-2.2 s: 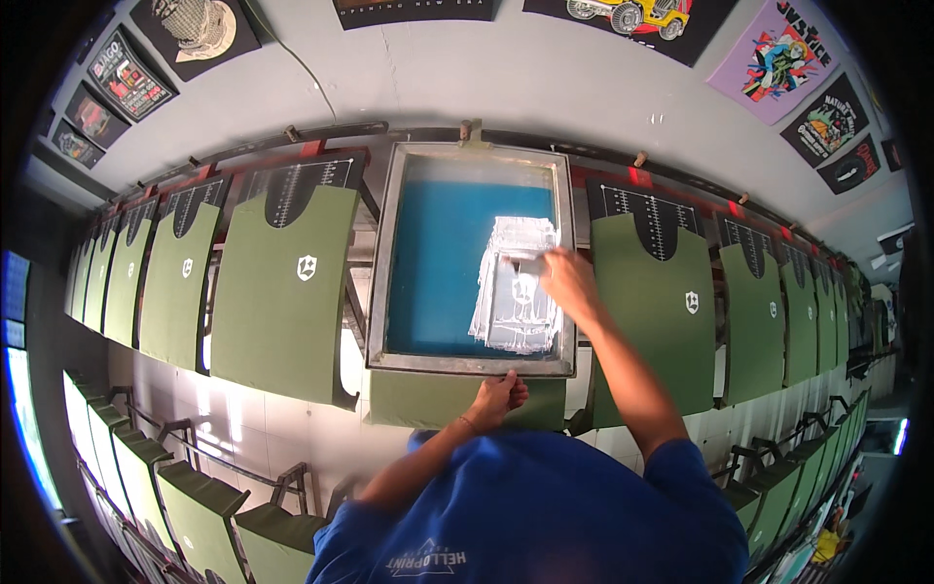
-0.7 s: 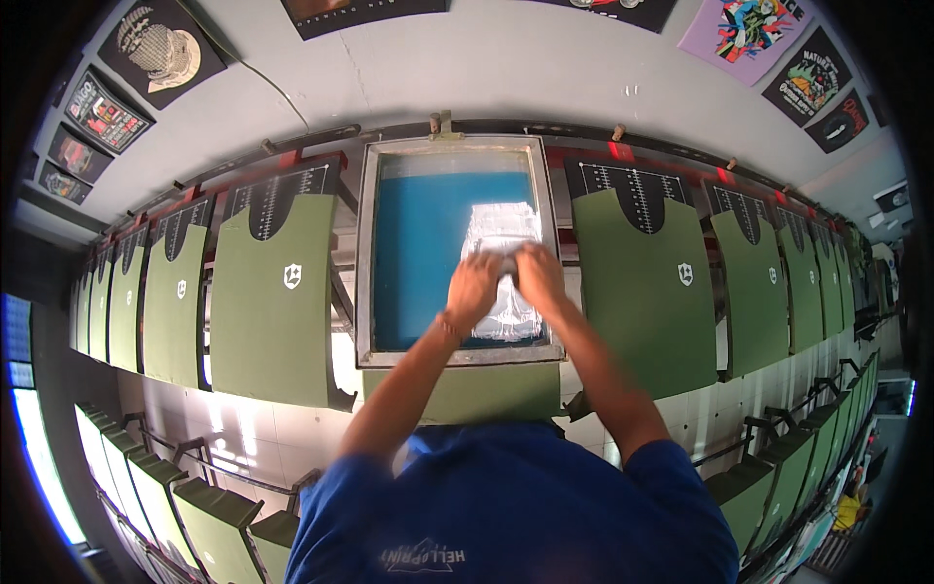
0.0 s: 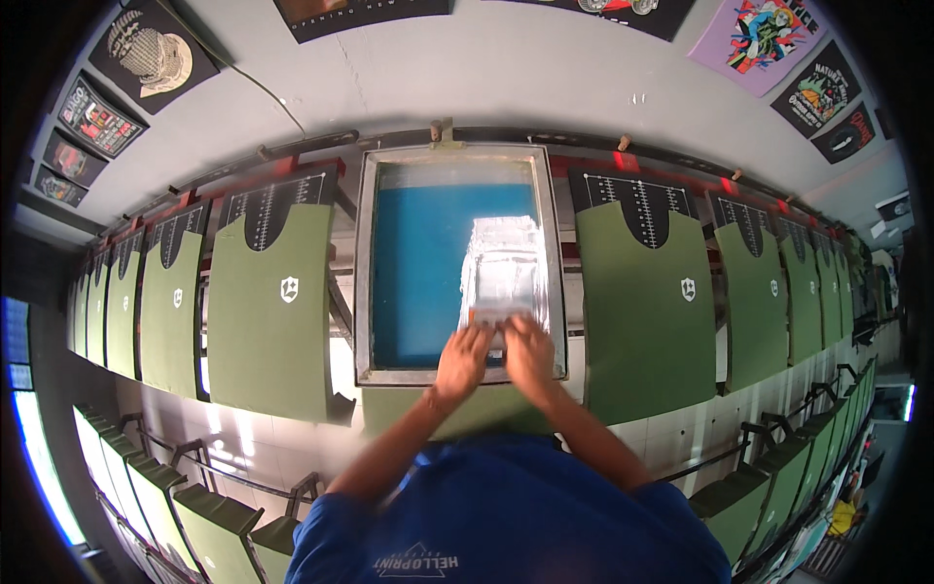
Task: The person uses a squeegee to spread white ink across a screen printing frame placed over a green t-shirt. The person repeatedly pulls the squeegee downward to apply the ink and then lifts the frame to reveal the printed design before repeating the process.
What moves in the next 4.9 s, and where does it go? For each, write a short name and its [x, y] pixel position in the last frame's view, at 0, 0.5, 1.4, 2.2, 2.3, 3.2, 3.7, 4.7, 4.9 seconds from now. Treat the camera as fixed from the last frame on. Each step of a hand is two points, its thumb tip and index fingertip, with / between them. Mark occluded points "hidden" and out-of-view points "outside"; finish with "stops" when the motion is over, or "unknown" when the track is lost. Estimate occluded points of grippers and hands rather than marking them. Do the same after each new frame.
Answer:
metal screen printing frame with blue mesh: [457, 260] [457, 260] [457, 260] [455, 257] [451, 256] [670, 269] [666, 260] [646, 255] [649, 257]
metal-handled squeegee: [498, 326] [512, 346] [504, 315] [691, 341] stops
left hand: [481, 349]/[490, 329] [499, 366]/[509, 347] [498, 344]/[503, 326] [369, 316]/[366, 320] [362, 319]/[359, 323] [578, 320]/[570, 324] [577, 314]/[561, 317] [549, 324]/[544, 324] [556, 321]/[549, 323]
right hand: [510, 337]/[503, 324] [530, 360]/[520, 344] [524, 338]/[516, 323] [562, 323]/[557, 324] [557, 322]/[554, 333] [719, 330]/[711, 337] [718, 315]/[708, 310] [700, 316]/[693, 318] [702, 313]/[695, 317]

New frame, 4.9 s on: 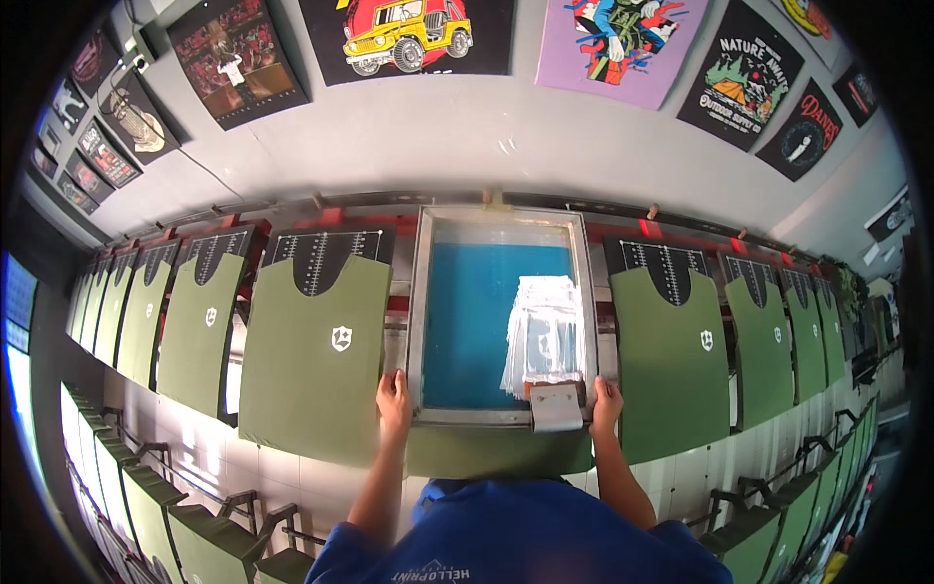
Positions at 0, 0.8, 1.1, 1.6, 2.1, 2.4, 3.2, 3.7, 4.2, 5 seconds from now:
metal screen printing frame with blue mesh: [501, 312] [502, 315] [503, 315] [504, 314] [504, 314] [504, 314] [504, 314] [504, 314] [504, 314] [523, 319]
metal-handled squeegee: [556, 406] [551, 389] [553, 309] [549, 397] [547, 318] [542, 396] [537, 400] [541, 327] [521, 399] [695, 390]
left hand: [402, 373]/[402, 375] [541, 421]/[547, 425] [542, 422]/[548, 429] [544, 448]/[531, 451] [545, 329]/[552, 315] [534, 414]/[542, 395] [529, 418]/[540, 398] [543, 341]/[550, 329] [518, 423]/[520, 401] [410, 383]/[411, 388]
right hand: [599, 377]/[595, 382] [562, 407]/[559, 388] [567, 314]/[563, 307] [562, 411]/[557, 395] [563, 325]/[557, 319] [559, 407]/[553, 393] [553, 414]/[547, 396] [561, 335]/[556, 330] [552, 422]/[555, 398] [619, 384]/[611, 404]

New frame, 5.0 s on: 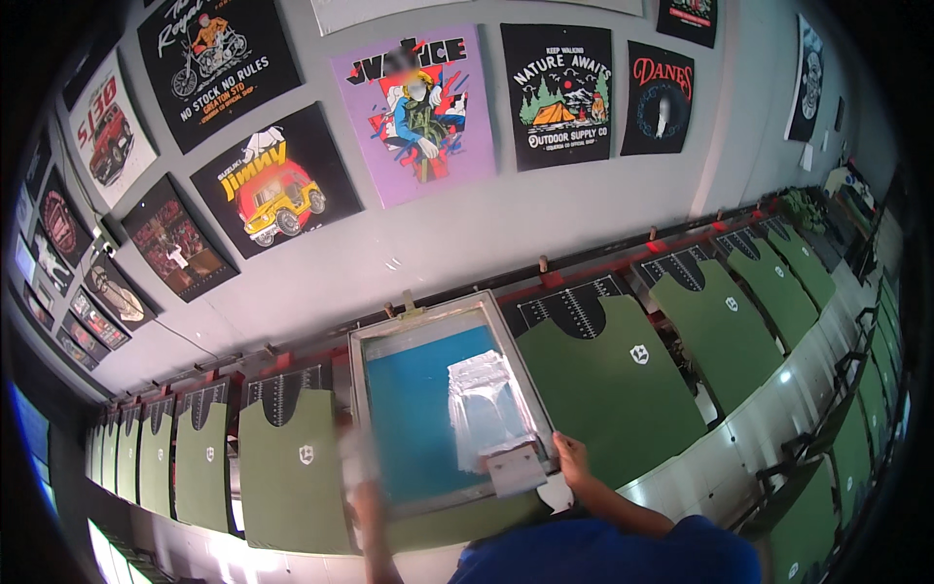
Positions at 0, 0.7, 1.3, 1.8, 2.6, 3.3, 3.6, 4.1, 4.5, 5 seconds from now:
metal screen printing frame with blue mesh: [445, 404] [602, 356] [599, 349] [595, 350] [599, 352] [596, 350] [609, 343] stops
metal-handled squeegee: [514, 467] [514, 467] [514, 467] [514, 467] [659, 392] [642, 367] [657, 392] [641, 361] [637, 361] [658, 408]
left hand: [370, 479]/[375, 484] [537, 434]/[535, 440] [529, 429]/[529, 432] [523, 440]/[529, 440] [650, 421]/[659, 427] [645, 422]/[653, 433] [651, 414]/[641, 414] [642, 371]/[642, 356] [639, 368]/[638, 357] [657, 425]/[658, 403]
right hand: [558, 432]/[560, 452] [691, 373]/[695, 390] [687, 361]/[680, 367] [679, 370]/[680, 382] [672, 400]/[663, 387] [651, 369]/[648, 364] [669, 394]/[662, 388] [652, 362]/[642, 356] [648, 359]/[639, 354] [672, 405]/[663, 399]

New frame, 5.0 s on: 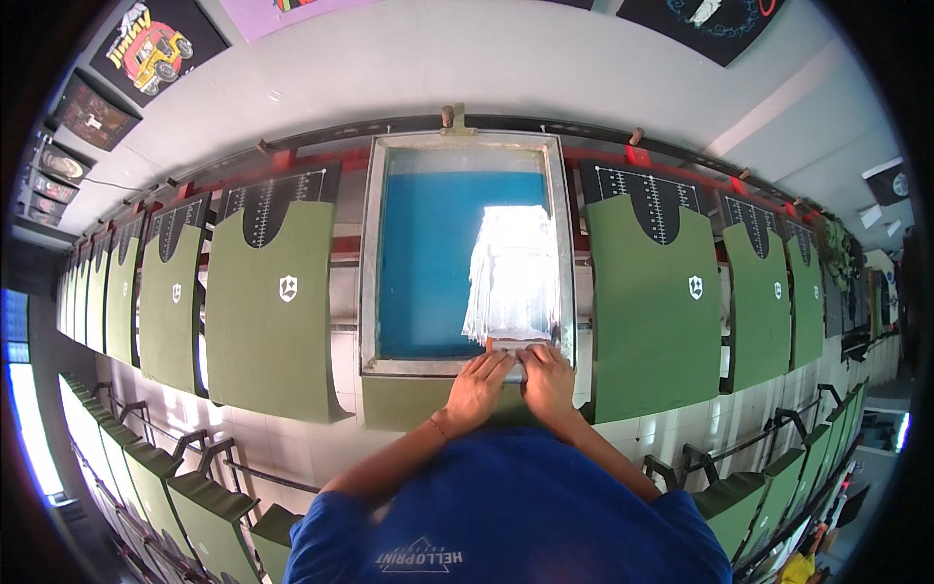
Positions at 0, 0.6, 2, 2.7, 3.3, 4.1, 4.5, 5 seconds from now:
metal screen printing frame with blue mesh: [467, 251] [467, 251] [499, 257] [665, 260] [657, 254] stops
metal-handled squeegee: [515, 359] [517, 270] [714, 341] [714, 341] [714, 341] [714, 341] [707, 340] [699, 252]
left hand: [497, 382]/[510, 357] [514, 291]/[517, 269] [375, 329]/[380, 345] [580, 320]/[565, 313] [557, 311]/[551, 310] [578, 322]/[565, 316] [677, 366]/[677, 375] [668, 352]/[672, 364]
right hand: [529, 368]/[522, 354] [537, 279]/[530, 271] [604, 334]/[592, 344] [724, 323]/[715, 324] [717, 314]/[707, 315] [707, 315]/[698, 329] [693, 357]/[695, 334] [697, 255]/[696, 250]

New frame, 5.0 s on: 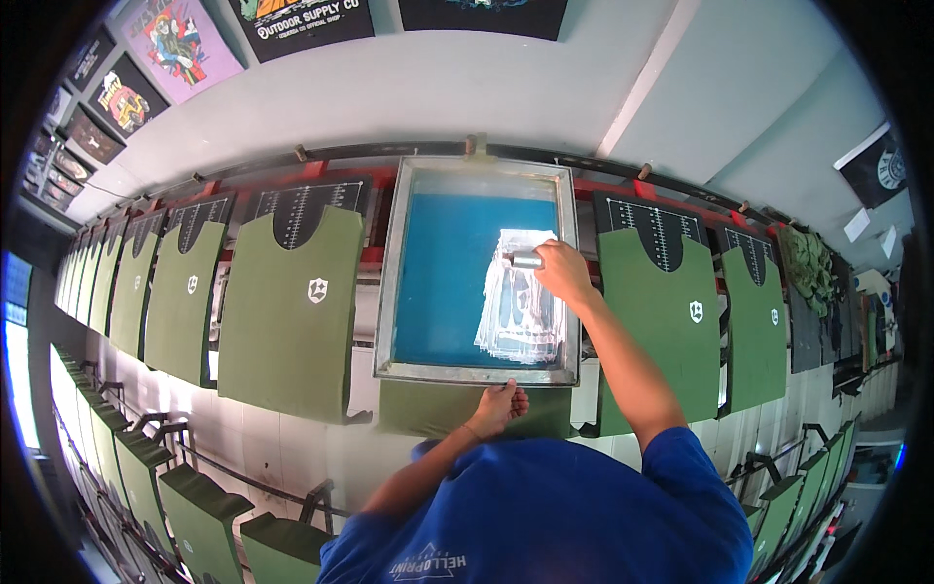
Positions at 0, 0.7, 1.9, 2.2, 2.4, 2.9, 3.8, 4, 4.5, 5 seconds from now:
metal screen printing frame with blue mesh: [482, 267] [480, 269] [480, 269] [480, 269] [480, 269] [480, 269] [490, 269] [547, 278] [669, 291] [670, 284]
metal-handled squeegee: [528, 260] [524, 307] [520, 368] [523, 311] [530, 265] [523, 356] [679, 363] stops
left hand: [513, 378]/[520, 393] [518, 325]/[521, 305] [507, 386]/[519, 364] [519, 322]/[524, 304] [527, 280]/[529, 263] [515, 395]/[518, 368] [372, 328]/[376, 336] [421, 340]/[423, 349] [577, 347]/[566, 350] [588, 340]/[571, 339]
right hand: [538, 265]/[539, 259] [537, 318]/[530, 303] [534, 376]/[527, 367] [537, 318]/[531, 304] [542, 274]/[536, 265] [534, 385]/[530, 364] [586, 343]/[572, 356] [636, 360]/[619, 370] [717, 353]/[703, 360] [721, 339]/[709, 347]

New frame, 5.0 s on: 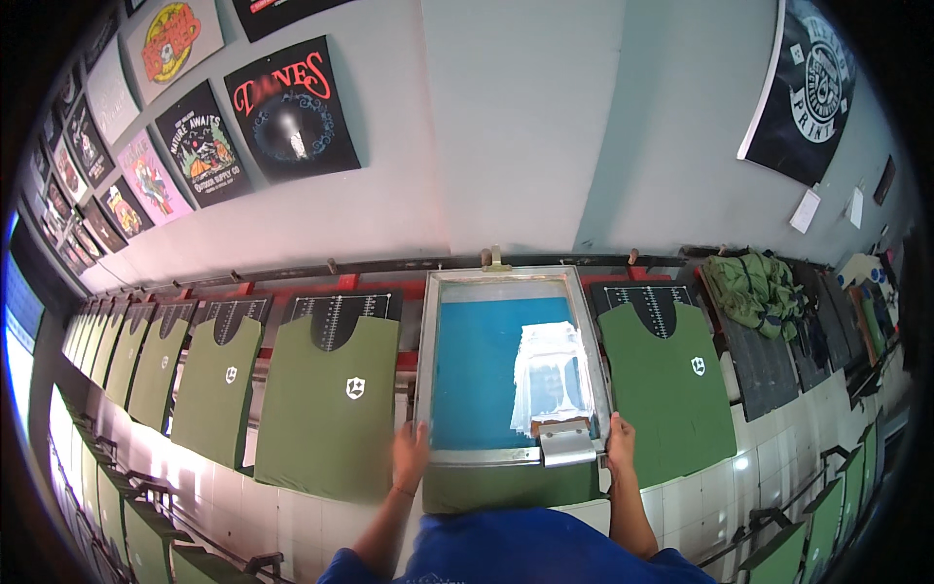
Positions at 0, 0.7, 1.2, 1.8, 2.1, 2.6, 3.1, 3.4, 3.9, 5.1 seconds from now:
metal-handled squeegee: [565, 441] [565, 441] [565, 441] [555, 443] [550, 428] [543, 358] [550, 423] [548, 364] [548, 385] [547, 388]
left hand: [421, 424]/[415, 425] [403, 421]/[414, 429] [405, 424]/[415, 436] [515, 461]/[515, 465] [547, 467]/[552, 478] [542, 460]/[548, 473] [543, 431]/[539, 419] [550, 375]/[548, 360] [548, 396]/[549, 379] [548, 397]/[550, 379]
right hand: [615, 413]/[604, 424] [606, 411]/[597, 419] [601, 416]/[595, 420] [562, 450]/[572, 425] [566, 439]/[560, 423] [557, 363]/[552, 354] [566, 430]/[558, 416] [564, 369]/[556, 361] [562, 386]/[555, 378] [563, 389]/[553, 381]

